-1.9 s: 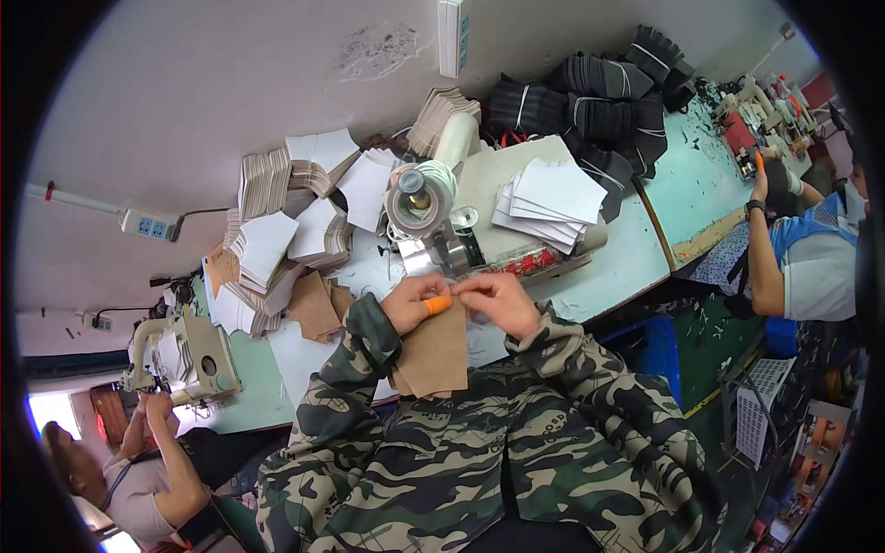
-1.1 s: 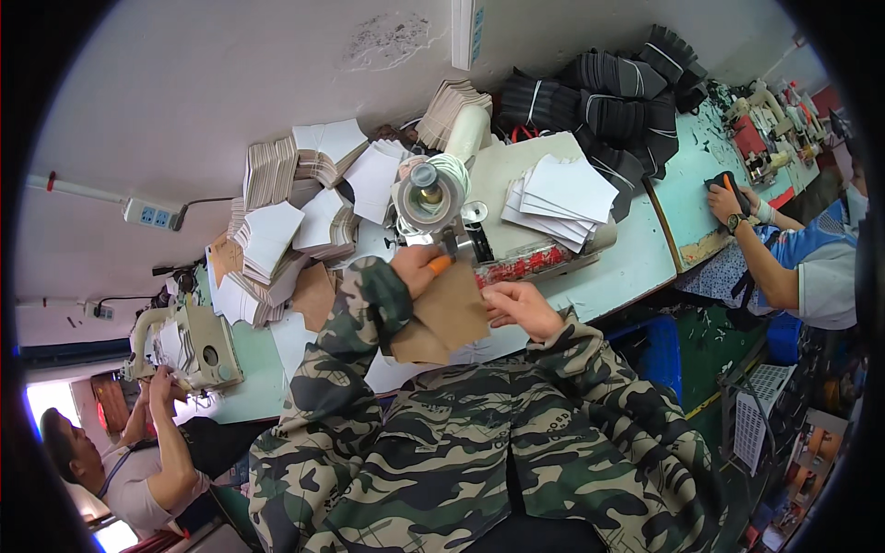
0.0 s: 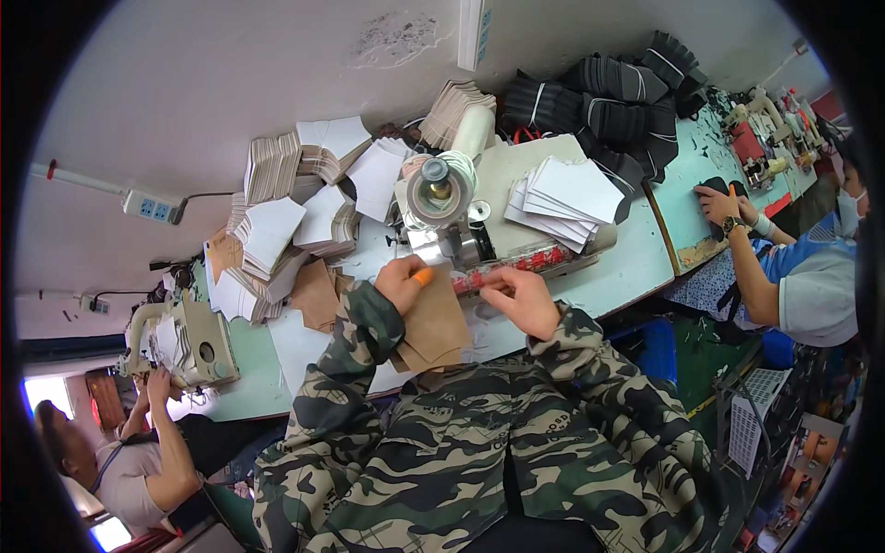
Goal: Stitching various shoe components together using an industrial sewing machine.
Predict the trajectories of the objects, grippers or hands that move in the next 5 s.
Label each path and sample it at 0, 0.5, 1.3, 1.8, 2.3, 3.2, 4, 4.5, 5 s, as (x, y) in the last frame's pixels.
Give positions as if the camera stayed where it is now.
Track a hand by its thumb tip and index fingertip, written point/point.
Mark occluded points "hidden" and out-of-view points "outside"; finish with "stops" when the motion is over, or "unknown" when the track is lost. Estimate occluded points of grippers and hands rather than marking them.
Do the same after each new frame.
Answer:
thick stack of brown and white shoe panels: (566, 202) (566, 202) (566, 202) (566, 202) (566, 202) (566, 202) (557, 221) (579, 205) (579, 188)
small bunch of brown shoe panels: (433, 324) (426, 326) (434, 316) (452, 330) (446, 311) hidden hidden hidden hidden
left hand: (430, 274)/(427, 275) (441, 277)/(444, 281) (435, 265)/(430, 265) (453, 272)/(448, 277) (430, 274)/(428, 268) (526, 293)/(523, 261) (537, 223)/(486, 194) (563, 224)/(534, 190) (556, 238)/(520, 176)
right hand: (487, 293)/(486, 284) (542, 251)/(538, 235) (486, 303)/(479, 301) (524, 278)/(533, 248) (474, 307)/(468, 308) (590, 190)/(603, 144) (556, 221)/(554, 190) (584, 209)/(572, 169) (592, 207)/(586, 161)

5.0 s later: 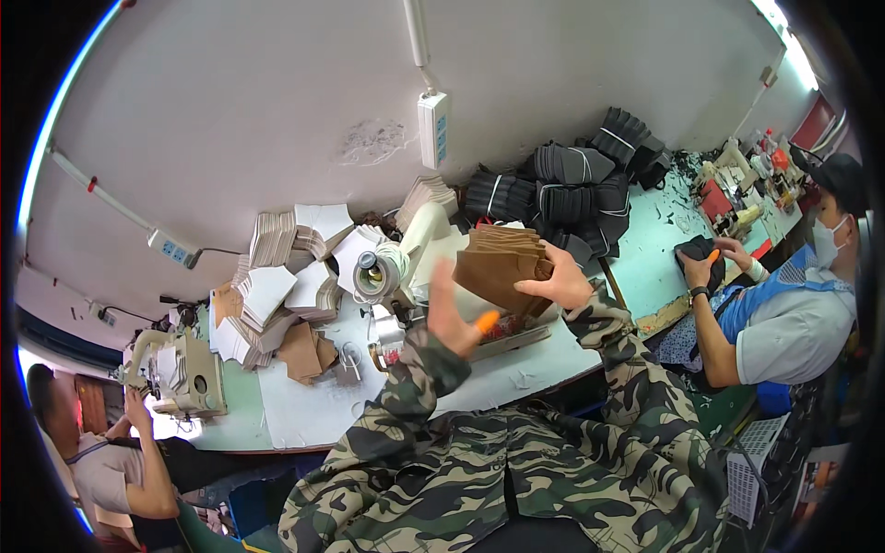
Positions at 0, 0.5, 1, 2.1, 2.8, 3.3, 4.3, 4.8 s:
thick stack of brown and white shoe panels: (501, 271) (483, 266) (506, 269) (370, 416) (356, 390) stops
brown shoe panel with white back: hidden hidden hidden hidden hidden (409, 378) (460, 355) (460, 355)
left hand: (492, 313)/(455, 263) (453, 257)/(439, 241) (498, 264)/(475, 242) (364, 409)/(368, 385) (358, 381)/(356, 369) (394, 356)/(396, 356) (355, 383)/(354, 367) (356, 382)/(352, 366)
right hand: (521, 286)/(518, 246) (504, 298)/(505, 255) (519, 299)/(527, 250) (460, 394)/(454, 366) (440, 369)/(441, 363) (434, 370)/(431, 370) (482, 343)/(491, 332) (466, 389)/(479, 367)

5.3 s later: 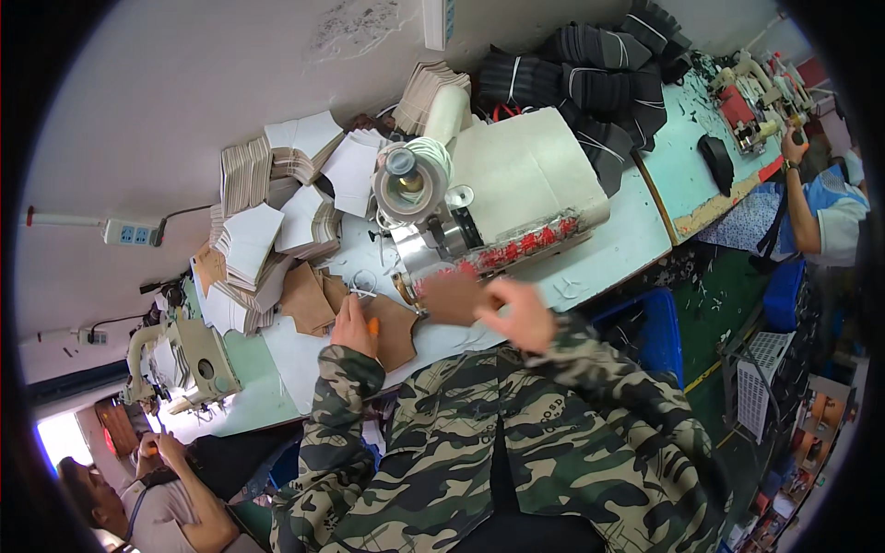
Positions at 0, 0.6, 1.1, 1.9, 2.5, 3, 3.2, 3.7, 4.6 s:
brown shoe panel with white back: (454, 297) (542, 169) (542, 169) hidden hidden hidden hidden hidden hidden
brown shoe panel with white back: hidden (432, 336) (484, 271) (546, 173) (546, 173) (546, 173) (546, 173) hidden hidden
small bunch of brown shoe panels: hidden hidden hidden (443, 324) (419, 313) (502, 250) (484, 262) (463, 294) (545, 174)
left hand: (372, 315)/(359, 296) (404, 310)/(405, 308) (433, 252)/(426, 249) (423, 301)/(428, 290) (415, 269)/(417, 275) (466, 278)/(470, 273) (445, 276)/(461, 270) (444, 296)/(454, 283) (375, 286)/(365, 271)
right hand: (482, 311)/(488, 302) (447, 342)/(441, 317) (500, 273)/(494, 263) (454, 317)/(444, 307) (472, 305)/(463, 311) (533, 239)/(520, 224) (514, 261)/(499, 249) (483, 298)/(483, 295) (564, 207)/(562, 182)

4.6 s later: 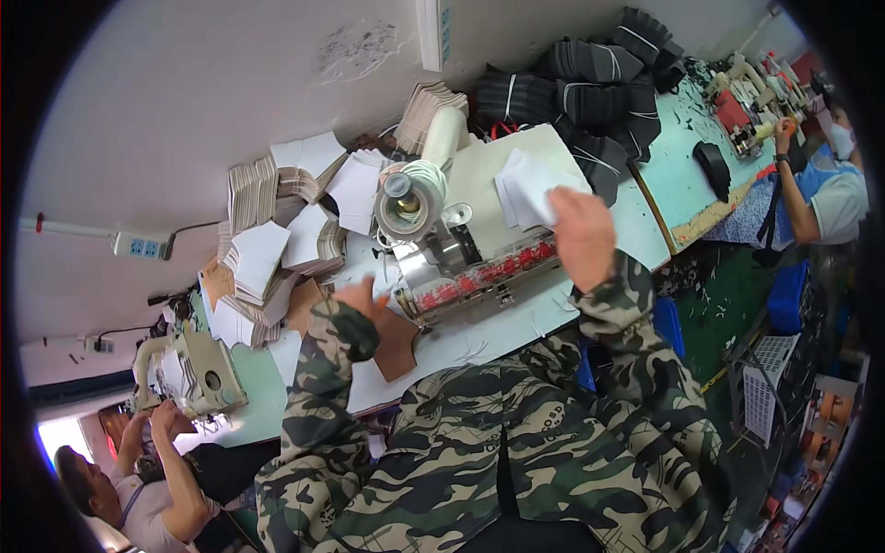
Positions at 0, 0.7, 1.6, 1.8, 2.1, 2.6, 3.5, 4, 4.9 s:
small bunch of brown shoe panels: hidden (425, 356) (418, 325) (435, 324) (446, 325) (448, 336) (425, 317) (520, 220) (557, 194)
left hand: (381, 300)/(371, 285) (413, 331)/(420, 318) (431, 278)/(424, 287) (435, 275)/(433, 277) (440, 287)/(442, 279) (445, 293)/(441, 306) (419, 279)/(419, 275) (431, 264)/(423, 271) (441, 299)/(440, 280)
right hand: (560, 221)/(557, 197) (440, 359)/(425, 332) (513, 268)/(507, 259) (530, 257)/(533, 230) (476, 299)/(468, 284) (472, 289)/(471, 280) (526, 269)/(530, 252) (533, 250)/(536, 232) (474, 294)/(468, 286)

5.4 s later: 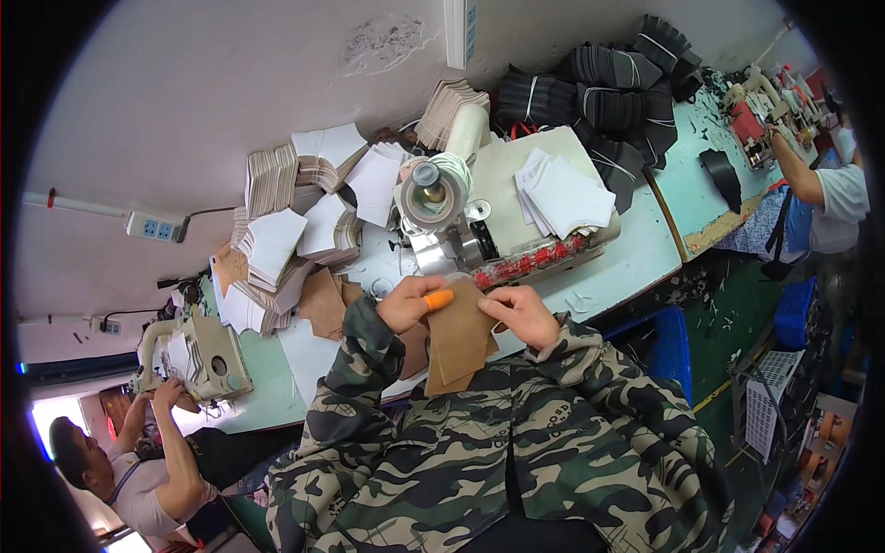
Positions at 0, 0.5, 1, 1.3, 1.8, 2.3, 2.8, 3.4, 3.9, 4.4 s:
thick stack of brown and white shoe panels: (413, 353) (413, 353) (413, 353) (413, 353) (413, 353) (413, 353) (428, 353) (388, 307) stops
small bunch of brown shoe panels: (458, 336) (447, 320) (465, 305) (462, 330) (455, 316) (507, 267) (575, 192) hidden hidden hidden
small bunch of brown shoe panels: hidden hidden hidden hidden hidden hidden hidden (456, 352) (437, 321) (453, 362)
left hand: (450, 288)/(455, 298) (442, 279)/(440, 286) (449, 265)/(442, 263) (454, 273)/(453, 269) (440, 281)/(440, 281) (441, 257)/(438, 254) (419, 348)/(403, 332) (451, 307)/(457, 306) (441, 273)/(440, 277) (463, 296)/(457, 302)
right hand: (484, 303)/(481, 307) (484, 307)/(480, 317) (518, 271)/(511, 265) (552, 239)/(547, 228) (485, 305)/(480, 308) (528, 276)/(524, 261) (497, 301)/(500, 277) (478, 315)/(469, 306) (490, 294)/(483, 300) (586, 212)/(587, 184)

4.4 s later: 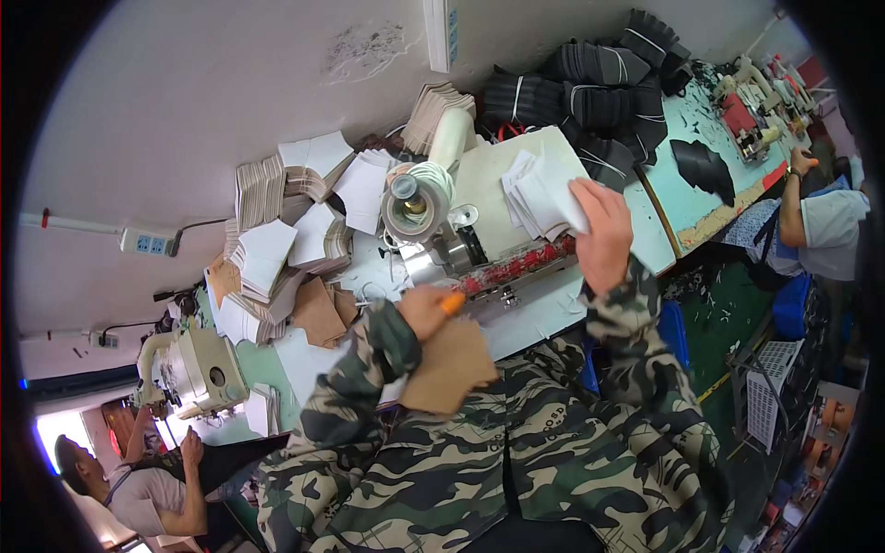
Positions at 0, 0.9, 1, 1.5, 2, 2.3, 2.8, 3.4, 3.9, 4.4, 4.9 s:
small bunch of brown shoe panels: (448, 366) (431, 323) (429, 320) (464, 378) (448, 345) (452, 354) (436, 320) (442, 352) (443, 341) (429, 322) (468, 366)
left hand: (457, 300)/(451, 307) (422, 280)/(418, 279) (421, 274)/(416, 273) (480, 338)/(478, 338) (446, 300)/(449, 295) (453, 308)/(455, 302) (429, 271)/(426, 274) (461, 294)/(471, 297) (446, 310)/(452, 321) (434, 267)/(431, 272) (468, 326)/(471, 323)
right hand: (578, 214)/(579, 186) (482, 310)/(477, 307) (483, 307)/(477, 308) (584, 216)/(585, 196) (472, 313)/(470, 295) (473, 305)/(470, 291) (493, 299)/(488, 303) (511, 280)/(500, 274) (505, 295)/(505, 288) (483, 305)/(473, 312) (503, 302)/(504, 285)

